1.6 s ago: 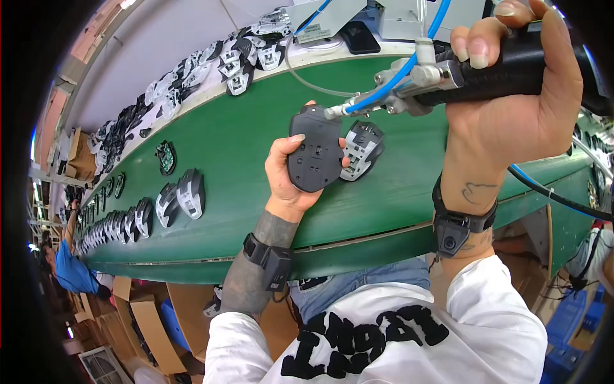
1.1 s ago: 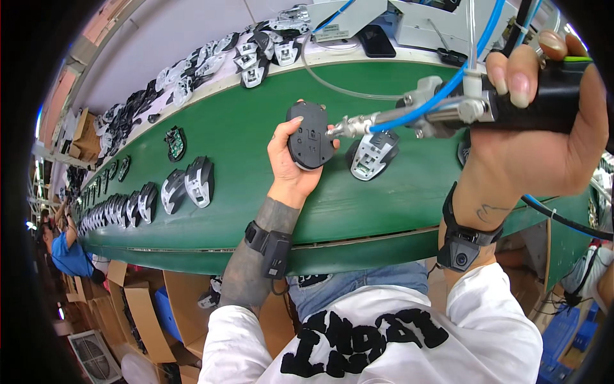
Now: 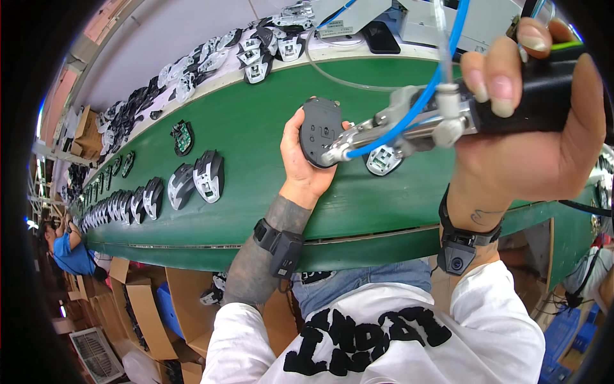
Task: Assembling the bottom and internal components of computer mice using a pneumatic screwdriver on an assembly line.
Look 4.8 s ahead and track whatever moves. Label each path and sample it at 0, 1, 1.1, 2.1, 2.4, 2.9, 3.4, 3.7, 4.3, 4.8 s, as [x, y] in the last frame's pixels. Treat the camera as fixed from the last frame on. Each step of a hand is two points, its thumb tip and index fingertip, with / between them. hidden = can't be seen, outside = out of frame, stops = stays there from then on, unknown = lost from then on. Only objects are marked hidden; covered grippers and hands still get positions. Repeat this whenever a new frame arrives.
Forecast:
black pneumatic screwdriver: [499, 106] [498, 83] [490, 81] [489, 75] [474, 78] [452, 76] [530, 81] [524, 72] [529, 76] [520, 59]
black and silver mouse: [321, 132] [300, 130] [294, 137] stops
black and silver mouse shell: [208, 176] [208, 176] [208, 176] [188, 127] [192, 135] [205, 142] [314, 142] hidden hidden hidden
black mouse base with circuit board: [182, 137] [182, 137] [182, 137] hidden hidden [209, 147] [330, 137] [333, 154] [330, 158] [315, 149]
left hand: [301, 111]/[320, 103] [329, 138]/[289, 95] [328, 141]/[287, 96] [198, 124]/[184, 115] [199, 122]/[188, 118] [217, 128]/[204, 119] [320, 112]/[341, 111] [313, 130]/[347, 112] [309, 132]/[354, 118] [296, 132]/[325, 104]

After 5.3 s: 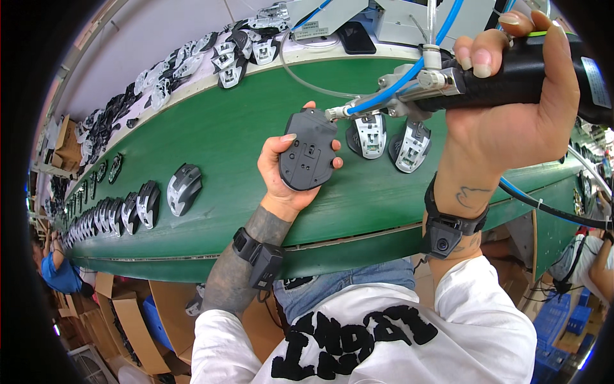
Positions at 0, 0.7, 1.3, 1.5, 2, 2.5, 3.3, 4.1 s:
black pneumatic screwdriver: [480, 80] [516, 95] [477, 110] [458, 106] [480, 88] [456, 81] [514, 76] [506, 91]
black mouse base with circuit board: [308, 149] [304, 138] [305, 140] [305, 139] [285, 130] [285, 133] [296, 113] hidden
left hand: [287, 136]/[315, 106] [287, 122]/[305, 101] [288, 129]/[309, 110] [272, 126]/[310, 111] [265, 116]/[286, 100] [264, 122]/[285, 100] [309, 119]/[291, 91] unknown

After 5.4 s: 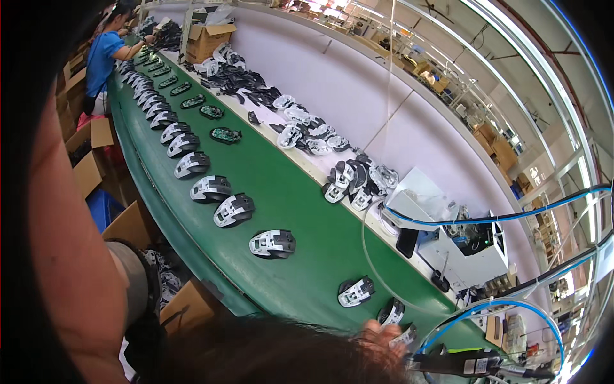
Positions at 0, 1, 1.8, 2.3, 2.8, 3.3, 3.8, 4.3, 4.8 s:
black and silver mouse shell: [272, 244] [272, 244] [272, 244] [272, 244] [272, 244] [272, 244] [272, 244] [293, 256] [258, 215]
right hand: [388, 330]/[341, 312] [371, 365]/[338, 339] outside/[354, 365] outside outside [324, 358]/[302, 323] [308, 369]/[294, 331] outside [354, 379]/outside

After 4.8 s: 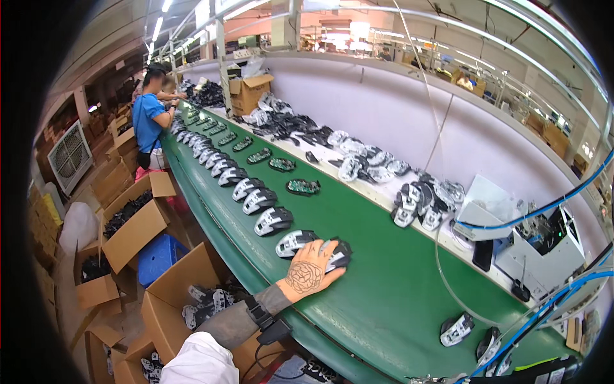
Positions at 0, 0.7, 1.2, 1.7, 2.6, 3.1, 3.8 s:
black and silver mouse shell: [334, 256] [314, 236] [308, 247] [178, 282] hidden hidden hidden
left hand: [341, 272]/[336, 242] [310, 260]/[317, 219] [302, 267]/[304, 234] [187, 296]/[170, 273] [269, 362]/[262, 367] [265, 366]/[256, 375] [273, 333]/[278, 323]

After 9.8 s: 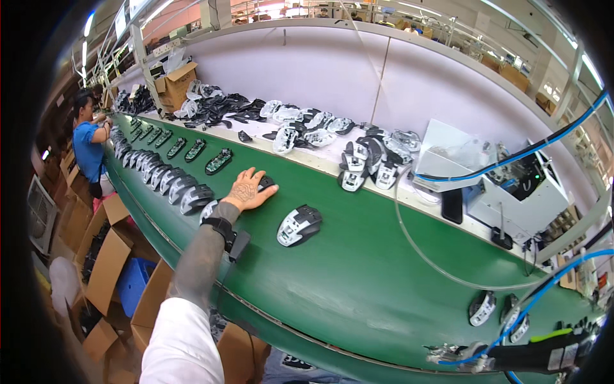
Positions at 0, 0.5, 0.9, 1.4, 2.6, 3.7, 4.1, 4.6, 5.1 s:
black pneumatic screwdriver: [532, 355] [532, 355] [532, 355] [531, 311] [540, 309] [543, 320] [530, 316] [529, 323] [548, 307]
black and silver mouse shell: [261, 186] [311, 226] [320, 236] hidden hidden hidden hidden hidden [365, 268]
black mouse base with circuit board: hidden hidden hidden [377, 275] [387, 299] [373, 280] [369, 275] [370, 275] hidden
left hand: [274, 190]/[263, 173] [321, 238]/[324, 216] [324, 246]/[327, 224] [373, 252]/[388, 245] [388, 277]/[405, 269] [375, 258]/[382, 251] [363, 253]/[377, 243] [360, 252]/[376, 239] [392, 301]/[403, 289]

